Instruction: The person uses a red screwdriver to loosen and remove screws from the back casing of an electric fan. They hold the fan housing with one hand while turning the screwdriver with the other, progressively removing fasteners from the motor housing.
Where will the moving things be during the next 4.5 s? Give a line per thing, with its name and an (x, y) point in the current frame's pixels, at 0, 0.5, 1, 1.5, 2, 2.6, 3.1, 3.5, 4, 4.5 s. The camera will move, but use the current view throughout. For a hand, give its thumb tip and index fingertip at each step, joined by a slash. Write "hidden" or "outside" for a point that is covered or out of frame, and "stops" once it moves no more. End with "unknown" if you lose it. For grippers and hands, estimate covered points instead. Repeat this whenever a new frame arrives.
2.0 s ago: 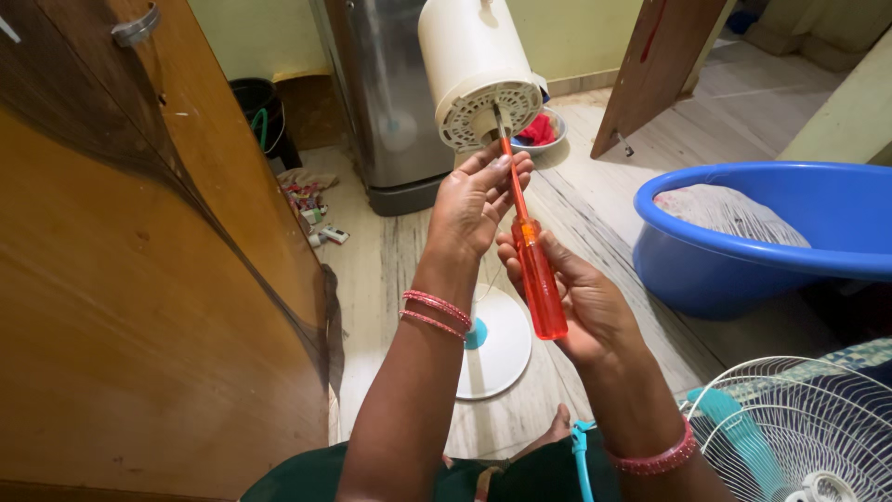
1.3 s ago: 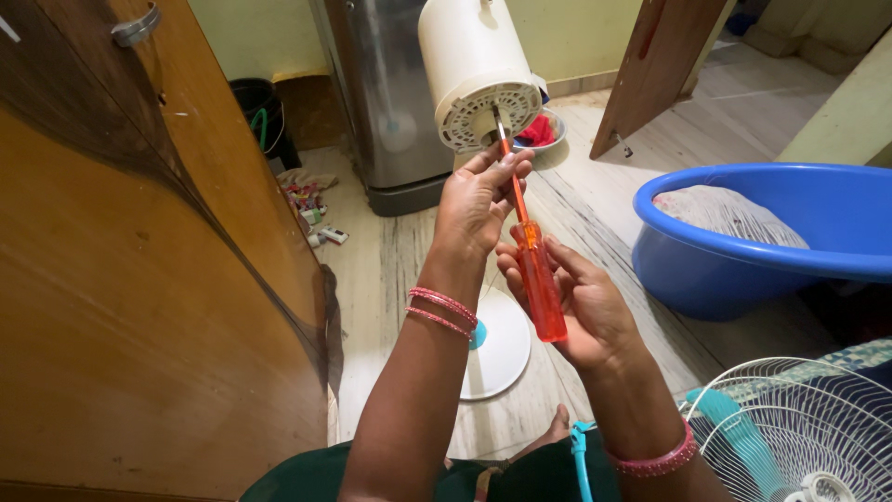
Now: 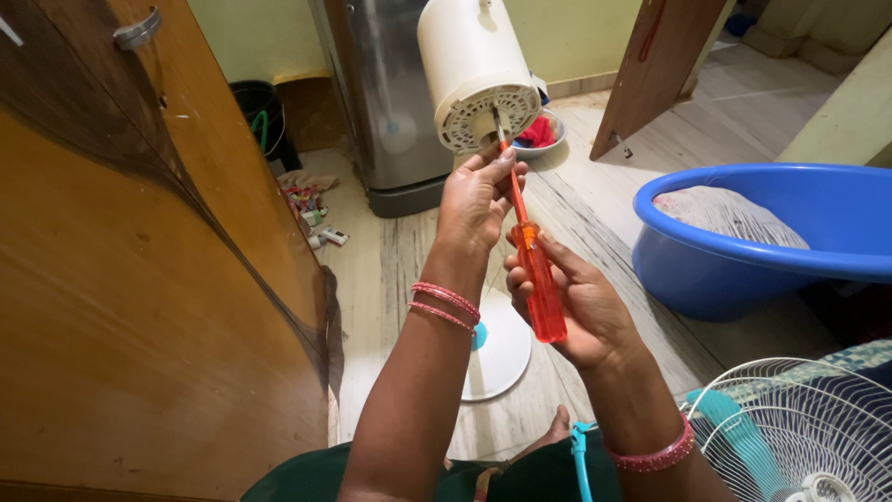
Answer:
left hand: (509, 152)/(509, 146) (510, 148)/(505, 144) (510, 149)/(508, 146) (498, 149)/(504, 149) (494, 152)/(509, 143) (489, 145)/(510, 139) (491, 140)/(510, 131) (491, 138)/(511, 128) (493, 138)/(512, 129) (511, 134)/(513, 130)
right hand: (551, 234)/(515, 238) (546, 233)/(518, 238) (538, 248)/(516, 253) (545, 242)/(513, 248) (547, 243)/(503, 251) (530, 263)/(527, 255) (553, 253)/(532, 253) (553, 247)/(525, 250) (557, 243)/(526, 249) (537, 247)/(533, 245)

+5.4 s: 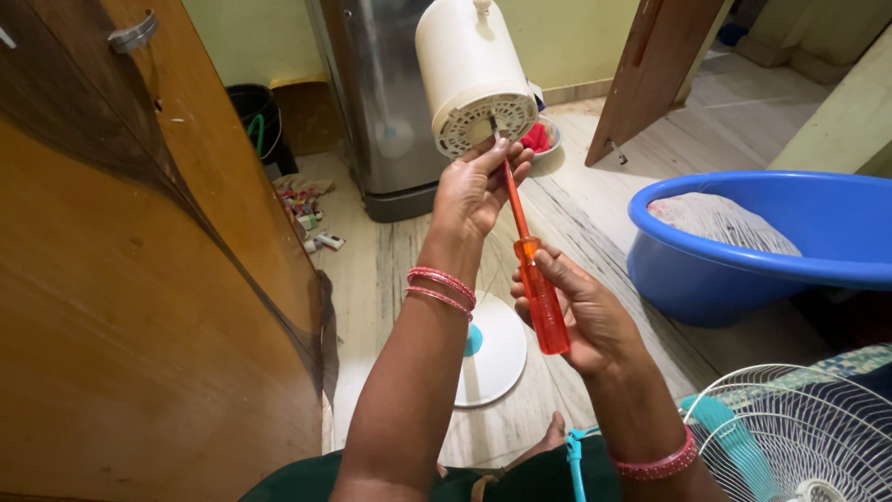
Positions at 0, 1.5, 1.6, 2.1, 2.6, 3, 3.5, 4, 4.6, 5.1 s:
left hand: (503, 143)/(509, 139) (503, 145)/(505, 138) (503, 146)/(505, 139) (502, 144)/(505, 136) (501, 143)/(504, 134) (502, 144)/(505, 134) (503, 144)/(505, 134) (502, 143)/(505, 134) (493, 146)/(497, 136) (482, 142)/(492, 135)
right hand: (547, 255)/(528, 247) (543, 258)/(532, 247) (544, 258)/(531, 247) (549, 254)/(530, 245) (562, 247)/(534, 244) (559, 248)/(533, 241) (559, 252)/(534, 243) (554, 249)/(532, 238) (543, 256)/(532, 241) (566, 247)/(538, 239)

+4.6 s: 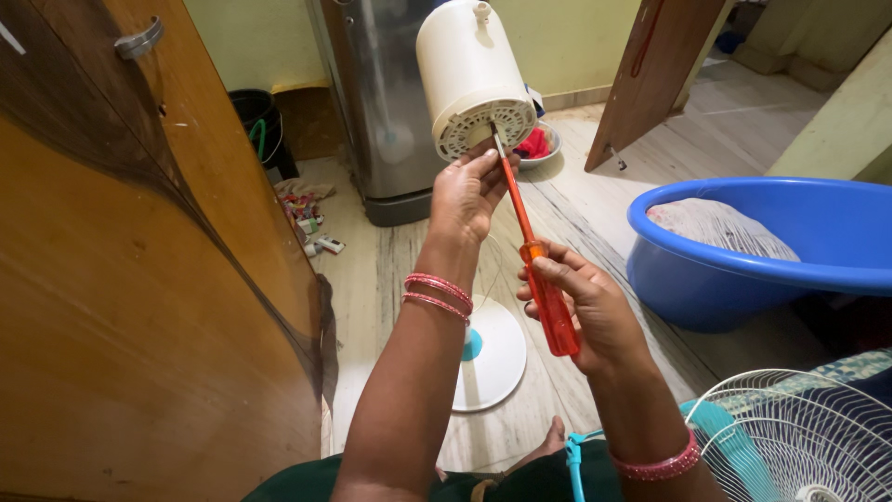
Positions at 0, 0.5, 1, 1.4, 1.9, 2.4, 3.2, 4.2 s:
left hand: (491, 152)/(496, 143) (481, 148)/(491, 142) (476, 141)/(493, 137) (477, 134)/(493, 130) (476, 135)/(485, 130) (474, 135)/(475, 143) (480, 136)/(487, 128) (480, 137)/(487, 129)
right hand: (541, 261)/(531, 246) (564, 252)/(537, 244) (565, 253)/(540, 243) (567, 252)/(541, 244) (570, 257)/(549, 246) (562, 258)/(540, 245) (560, 252)/(534, 239) (561, 252)/(537, 236)

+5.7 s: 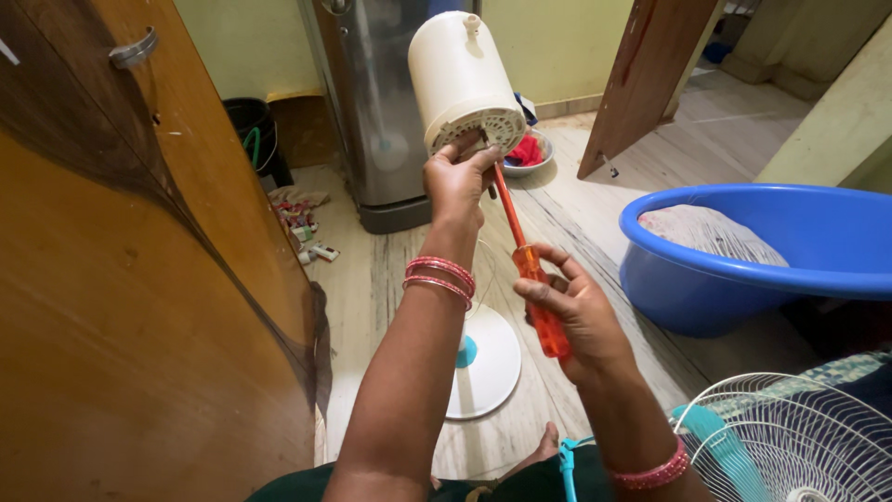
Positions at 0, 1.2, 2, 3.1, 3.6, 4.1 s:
right hand: (524, 286)/(531, 252) (541, 269)/(521, 248) (546, 262)/(512, 253) (524, 282)/(520, 240) stops

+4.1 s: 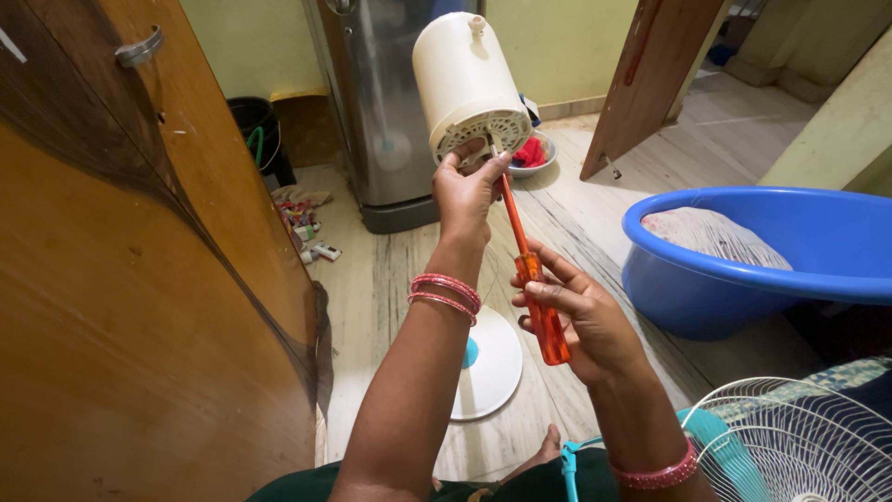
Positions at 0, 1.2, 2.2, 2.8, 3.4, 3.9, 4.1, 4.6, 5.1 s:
left hand: (507, 154)/(483, 142) (480, 132)/(470, 143) (476, 129)/(470, 140) (470, 134)/(473, 143) stops
right hand: (534, 287)/(525, 246) (526, 290)/(529, 242) (523, 299)/(534, 238) (522, 295)/(533, 236) (525, 290)/(533, 234) (551, 271)/(535, 240) stops

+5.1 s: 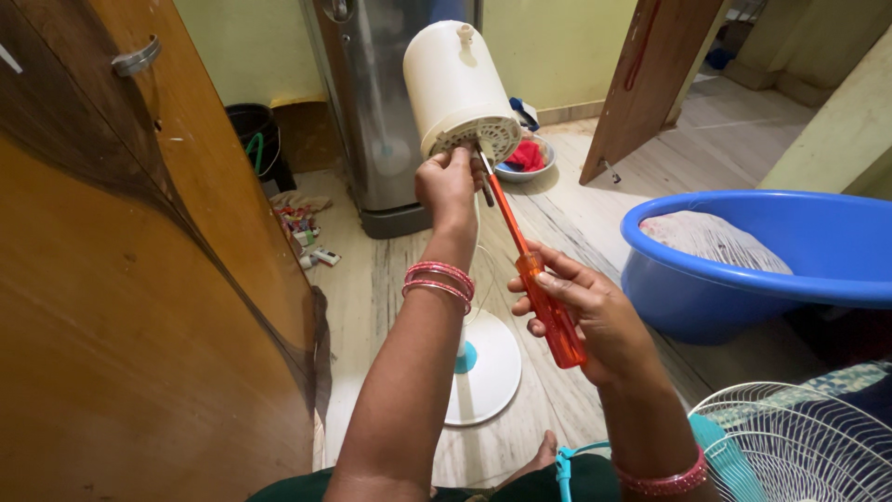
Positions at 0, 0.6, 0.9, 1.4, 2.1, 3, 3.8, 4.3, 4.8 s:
red screwdriver: (527, 259) (499, 264) (483, 265) (470, 268) (474, 271) (473, 274) (478, 274) (488, 282) (504, 271)
left hand: (465, 143)/(476, 152) (475, 149)/(470, 141) (472, 145)/(470, 137) (467, 151)/(468, 142) (470, 155)/(472, 143) (471, 156)/(472, 145) (472, 156)/(472, 145) (475, 162)/(475, 152) (485, 161)/(485, 148)
right hand: (545, 276)/(527, 247) (510, 269)/(502, 256) (502, 170)/(510, 164) (481, 132)/(497, 137) (482, 138)/(497, 138) (481, 139)/(498, 140) (481, 137)/(498, 136) (496, 219)/(506, 203) (495, 278)/(505, 260)

